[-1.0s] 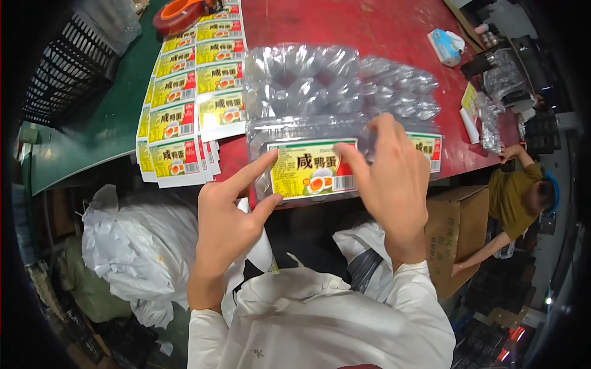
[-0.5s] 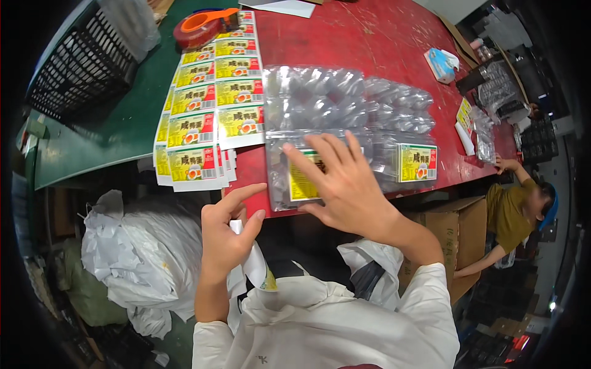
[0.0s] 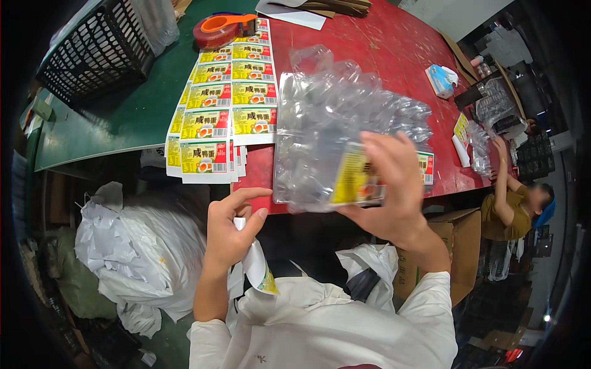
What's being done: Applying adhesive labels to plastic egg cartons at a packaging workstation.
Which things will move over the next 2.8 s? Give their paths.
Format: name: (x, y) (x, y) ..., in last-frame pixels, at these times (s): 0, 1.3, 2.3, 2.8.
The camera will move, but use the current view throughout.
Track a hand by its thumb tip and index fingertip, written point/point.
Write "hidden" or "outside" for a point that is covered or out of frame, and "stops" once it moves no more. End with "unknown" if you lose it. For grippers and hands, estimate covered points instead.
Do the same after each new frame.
clear plastic egg carton with yellow label: (340, 134) (395, 160) (487, 124) (396, 144)
unlabeled clear plastic egg carton: hidden (384, 165) (288, 108) (277, 111)
white backing strip with yellow label: (257, 266) (303, 285) (283, 260) (250, 258)
left hand: (261, 213)/(265, 195) (338, 236)/(348, 229) (260, 191)/(262, 194) (249, 195)/(254, 203)
right hand: (339, 202)/(365, 142) (378, 222)/(427, 176) (467, 182)/(519, 143) (408, 190)/(407, 143)

